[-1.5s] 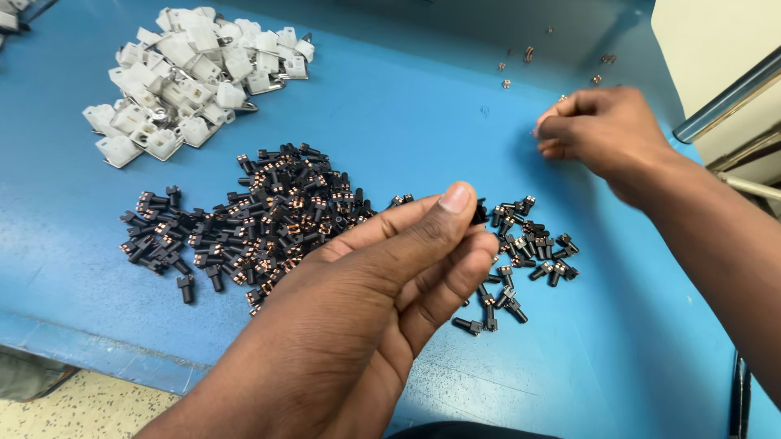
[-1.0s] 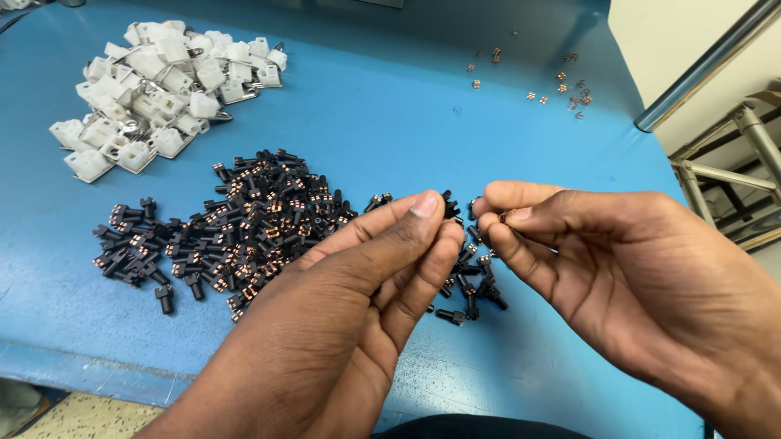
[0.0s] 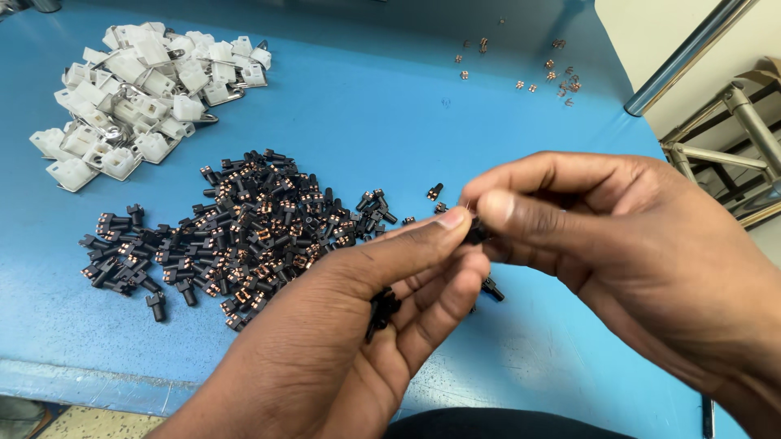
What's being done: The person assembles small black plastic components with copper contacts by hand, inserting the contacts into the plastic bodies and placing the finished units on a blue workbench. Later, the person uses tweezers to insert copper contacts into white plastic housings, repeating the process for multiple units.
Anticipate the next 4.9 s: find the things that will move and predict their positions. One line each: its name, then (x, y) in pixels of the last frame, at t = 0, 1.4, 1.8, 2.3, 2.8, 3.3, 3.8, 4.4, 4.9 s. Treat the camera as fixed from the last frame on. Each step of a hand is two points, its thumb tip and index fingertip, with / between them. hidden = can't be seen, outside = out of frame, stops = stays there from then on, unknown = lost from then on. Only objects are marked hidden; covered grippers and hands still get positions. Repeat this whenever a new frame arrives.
black plastic plunger: (476, 230) (509, 170) (493, 172) hidden hidden hidden hidden hidden hidden
small copper contact: (464, 74) (464, 74) (492, 105) (535, 151) hidden hidden hidden hidden hidden
handful of black plastic plungers: (382, 310) (369, 293) (407, 263) (415, 273) (422, 306) (411, 276) (404, 258) hidden hidden
left hand: (442, 223)/(462, 229) (371, 210)/(379, 246) (402, 202)/(424, 209) (436, 143)/(480, 199) (470, 171)/(491, 239) (427, 212)/(417, 278) (388, 219)/(413, 232) (415, 181)/(440, 200) (454, 199)/(486, 244)
right hand: (504, 188)/(463, 196) (509, 174)/(514, 173) (455, 76)/(469, 73) (567, 137)/(520, 152) (535, 151)/(456, 213) (473, 240)/(457, 224) (493, 77)/(507, 87) (530, 101)/(518, 118) (529, 203)/(493, 215)

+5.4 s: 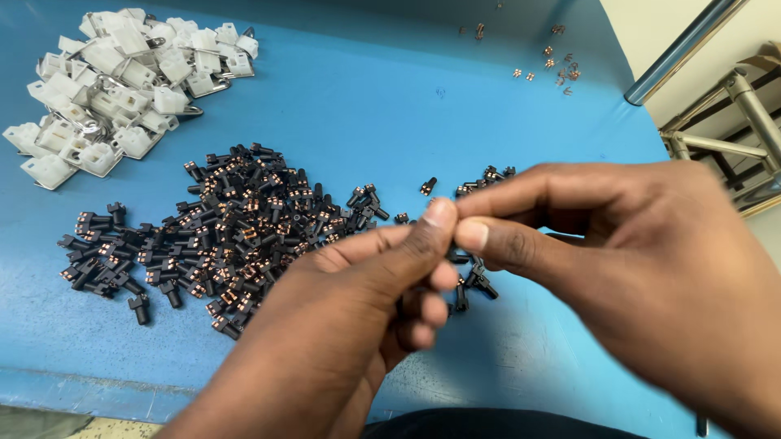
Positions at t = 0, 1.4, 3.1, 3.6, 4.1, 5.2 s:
small copper contact: (516, 73) (488, 187) hidden hidden hidden hidden
left hand: (430, 226)/(448, 263) (443, 185)/(483, 206) unknown
right hand: (482, 229)/(470, 217) (526, 175)/(492, 179) (551, 159)/(544, 186) (549, 159)/(543, 184) (547, 157)/(542, 186) (472, 214)/(459, 197)

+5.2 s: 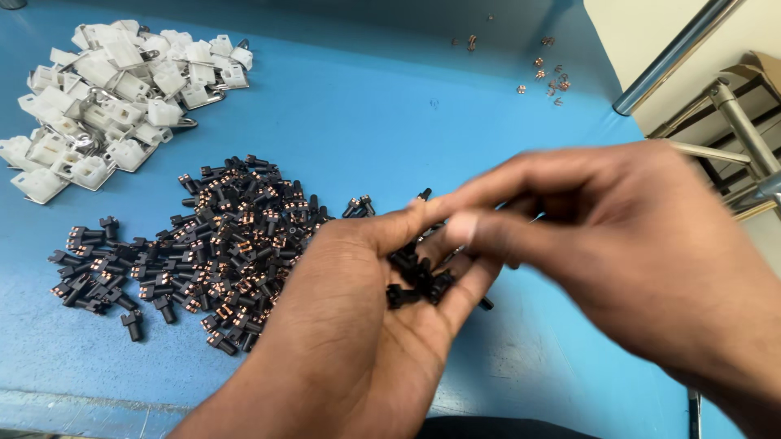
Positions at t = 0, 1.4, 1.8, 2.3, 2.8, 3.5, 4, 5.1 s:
small copper contact: (521, 89) (529, 183) (526, 220) hidden hidden hidden hidden hidden
handful of black plastic plungers: (417, 276) (426, 294) (405, 324) (389, 328) (388, 266) (418, 282) (411, 322) (406, 327)
black plastic plunger: hidden (512, 194) (512, 226) (513, 210) (513, 197) hidden hidden hidden
black plastic plunger: hidden hidden hidden hidden hidden (459, 218) (474, 234) (492, 231)
small copper contact: hidden hidden hidden hidden hidden hidden (488, 210) (504, 216)
left hand: (416, 202)/(453, 209) (472, 198)/(506, 197) (477, 227)/(509, 230) (444, 242)/(462, 245) (367, 216)/(396, 227) (432, 185)/(458, 214) (446, 221)/(489, 234) (456, 204)/(469, 231)
right hand: (467, 226)/(454, 209) (564, 158)/(518, 187) (553, 192)/(507, 225) (494, 245)/(467, 227) (562, 125)/(569, 138) (574, 154)/(554, 171) (519, 197)/(504, 190) (492, 217)/(492, 188)

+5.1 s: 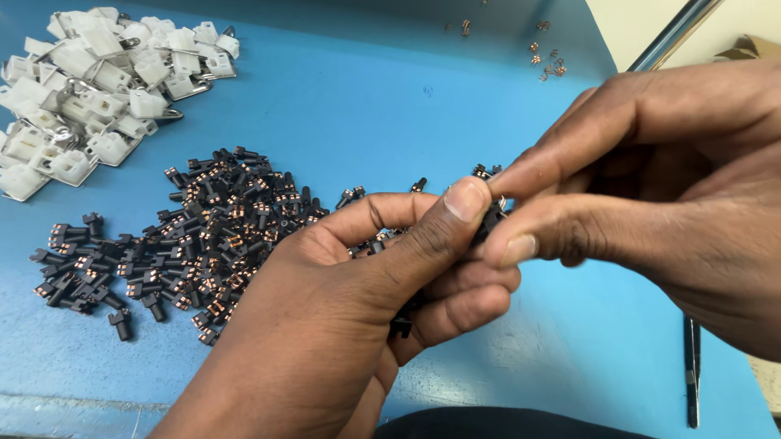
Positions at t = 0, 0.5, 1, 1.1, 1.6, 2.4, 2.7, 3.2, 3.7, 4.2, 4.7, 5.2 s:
handful of black plastic plungers: (403, 320) (388, 289) (375, 286) (386, 268) (375, 262) (404, 308) (388, 307) (397, 273) (396, 288) (395, 303) (399, 318) (393, 317)
black plastic plunger: (489, 219) (435, 195) hidden hidden hidden hidden hidden hidden hidden hidden hidden hidden
black plastic plunger: hidden hidden hidden hidden hidden (476, 213) (466, 224) (534, 188) hidden hidden hidden hidden
small copper contact: hidden hidden hidden hidden hidden hidden hidden hidden hidden (523, 152) (544, 170) (510, 181)
left hand: (452, 192)/(466, 220) (410, 193)/(421, 209) (361, 223)/(381, 227) (375, 209)/(393, 219) (369, 198)/(394, 198) (443, 185)/(466, 214) (435, 197)/(461, 219) (374, 218)/(398, 230) (355, 217)/(380, 242) (404, 231)/(414, 226) (424, 199)/(452, 221) (417, 193)/(448, 213)
right hand: (489, 205)/(489, 175) (448, 210)/(436, 169) (523, 164)/(532, 172) (514, 97)/(522, 109) (485, 27)/(481, 31) (533, 201)/(490, 200) (481, 195)/(441, 190) (552, 169)/(551, 171) (472, 61)/(480, 62) (545, 148)/(533, 142) (573, 169)/(548, 155) (549, 182)/(511, 173)

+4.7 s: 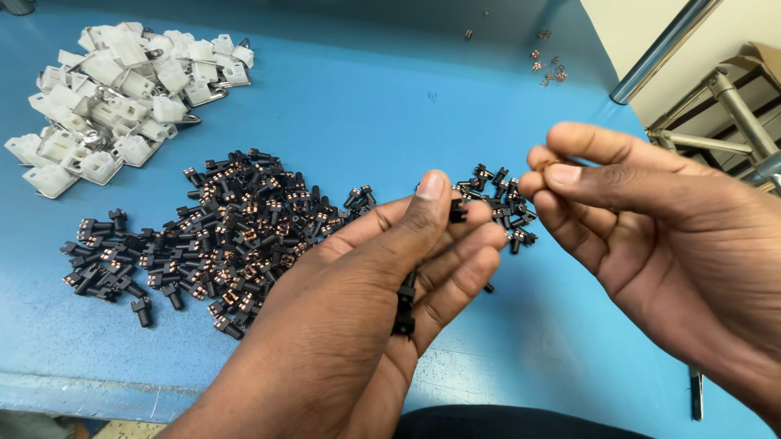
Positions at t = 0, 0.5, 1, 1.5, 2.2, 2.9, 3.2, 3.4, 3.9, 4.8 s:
handful of black plastic plungers: (404, 307) (398, 305) (399, 305) (395, 306) (406, 232) (408, 239) (427, 247) (435, 264) (422, 271) (411, 256)
small copper contact: (543, 167) (510, 177) (478, 198) hidden hidden hidden hidden hidden hidden hidden
small copper contact: (469, 34) (469, 34) (469, 34) (469, 34) (494, 63) (520, 92) (524, 185) (523, 157) (507, 174) hidden
left hand: (427, 193)/(454, 215) (421, 186)/(450, 206) (430, 186)/(461, 204) (432, 188)/(460, 201) (391, 187)/(402, 189) (400, 197)/(415, 197) (422, 171)/(451, 209) (456, 169)/(497, 184) (465, 184)/(490, 188) (409, 202)/(427, 215)
right hand: (571, 165)/(547, 153) (547, 177)/(511, 170) (515, 169)/(478, 183) (477, 172)/(445, 173) (522, 87)/(530, 94) (547, 88)/(533, 93) (555, 180)/(516, 202) (544, 140)/(501, 163) (527, 144)/(482, 170) (564, 91)/(574, 108)

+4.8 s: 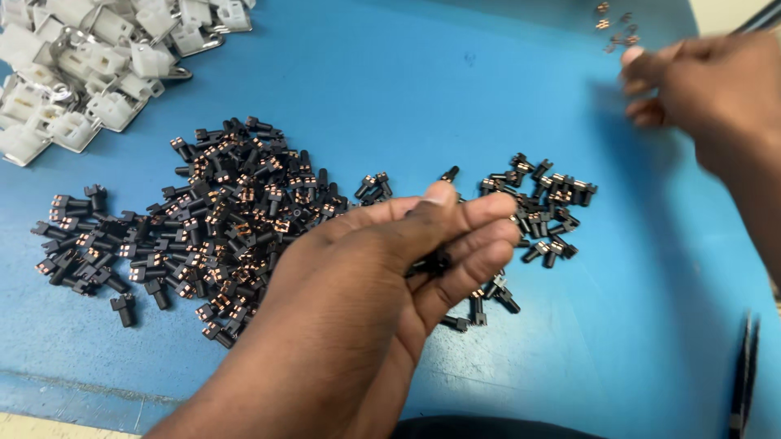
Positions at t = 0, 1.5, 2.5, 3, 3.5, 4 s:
black plastic plunger: hidden hidden hidden (467, 227) (463, 184) hidden
left hand: (433, 202)/(451, 212) (456, 175)/(475, 213) (422, 208)/(448, 211) (450, 175)/(478, 221) (427, 137)/(465, 183) (455, 193)/(482, 194)
right hand: (628, 59)/(635, 81) (514, 234)/(499, 197) (546, 40)/(555, 34) (590, 83)/(586, 80) (565, 116)/(502, 162) (528, 162)/(453, 195)

